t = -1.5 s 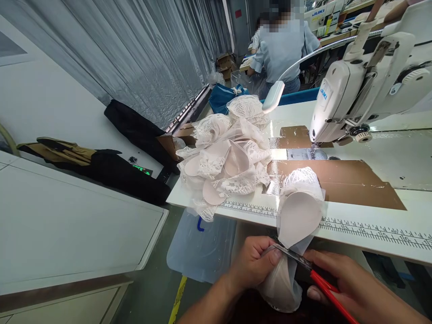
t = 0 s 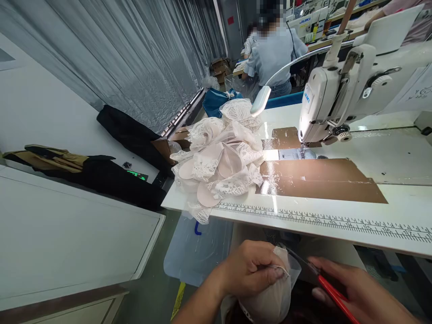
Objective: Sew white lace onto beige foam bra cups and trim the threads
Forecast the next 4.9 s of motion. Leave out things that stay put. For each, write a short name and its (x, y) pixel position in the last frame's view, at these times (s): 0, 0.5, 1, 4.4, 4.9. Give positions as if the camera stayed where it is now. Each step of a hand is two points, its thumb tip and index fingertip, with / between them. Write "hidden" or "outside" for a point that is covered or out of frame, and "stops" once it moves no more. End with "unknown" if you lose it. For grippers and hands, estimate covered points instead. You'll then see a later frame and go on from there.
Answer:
red-handled scissors: (319, 276) (328, 290) (320, 288) hidden (349, 294)
beige bra cup pair with lace: (270, 288) (267, 292) (268, 293) (374, 187) (374, 187)
beige bra cup pair with lace: hidden hidden hidden (233, 194) (258, 212)
left hand: (286, 274)/(290, 283) (288, 278)/(296, 287) (290, 283)/(297, 290) (254, 142)/(257, 164) (252, 214)/(250, 215)
right hand: (316, 292)/(300, 273) (330, 315)/(314, 294) (324, 314)/(307, 292) unknown

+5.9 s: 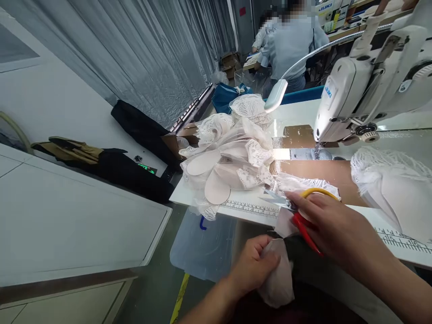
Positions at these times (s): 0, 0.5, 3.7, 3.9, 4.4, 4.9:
red-handled scissors: (297, 211) hidden (339, 320) (333, 318) (331, 311) (334, 313)
beige bra cup pair with lace: (283, 241) (281, 239) (287, 295) (291, 299) (292, 295) (295, 297)
left hand: (284, 254)/(282, 257) (281, 247)/(283, 254) (294, 299)/(303, 291) (298, 303)/(305, 297) (297, 301)/(307, 297) (297, 296)/(310, 296)

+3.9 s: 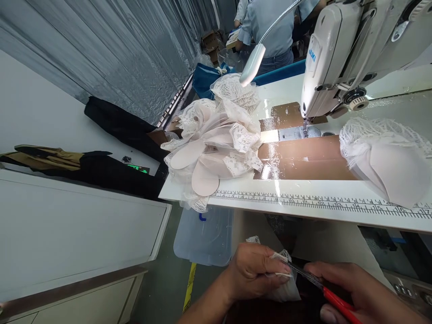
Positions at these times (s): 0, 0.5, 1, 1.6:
right hand: (321, 311)/(316, 304) (315, 295)/(313, 296) (324, 306)/(314, 294) (316, 294)/(315, 296)

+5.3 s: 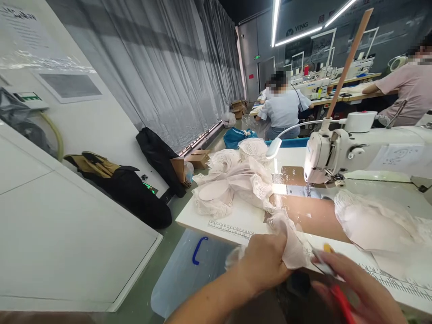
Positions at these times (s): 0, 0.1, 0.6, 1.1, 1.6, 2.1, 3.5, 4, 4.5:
red-handled scissors: (332, 283) (299, 250) (290, 236) outside (301, 308) (299, 310) hidden (344, 321) outside
beige bra cup pair with lace: (283, 245) (284, 258) (278, 270) (275, 266) (273, 274) (271, 274) (296, 310) outside (287, 322)
left hand: (300, 262)/(288, 258) (297, 267)/(291, 266) (280, 282)/(276, 287) (274, 266)/(269, 281) (271, 280)/(273, 293) (271, 280)/(274, 299) outside (297, 315)/outside (293, 311)/(303, 315)
right hand: (309, 266)/(298, 243) (299, 255)/(285, 235) (293, 239)/(282, 220) outside/(299, 308) outside/(283, 299) outside/(286, 316) unknown

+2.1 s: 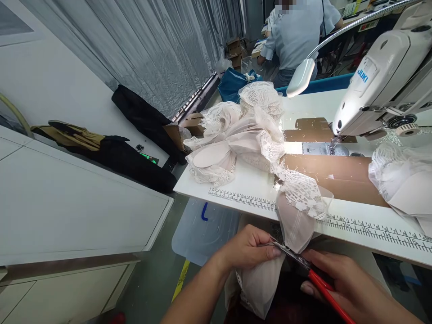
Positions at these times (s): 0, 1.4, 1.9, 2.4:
red-handled scissors: (309, 270) hidden (365, 285) (348, 304)
beige bra cup pair with lace: (282, 243) (318, 288) (306, 293) (301, 290)
left hand: (284, 253)/(284, 264) (334, 320)/outside (315, 286)/(319, 294) (309, 280)/(320, 283)

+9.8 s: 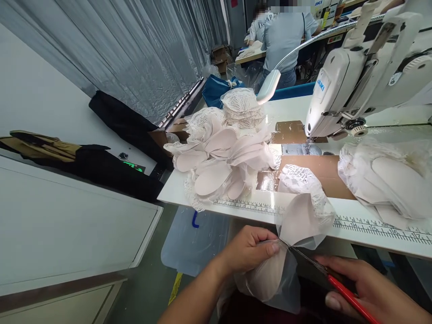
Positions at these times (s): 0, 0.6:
red-handled scissors: (328, 277) (309, 270)
right hand: (325, 292)/(309, 261) (311, 291)/(287, 255)

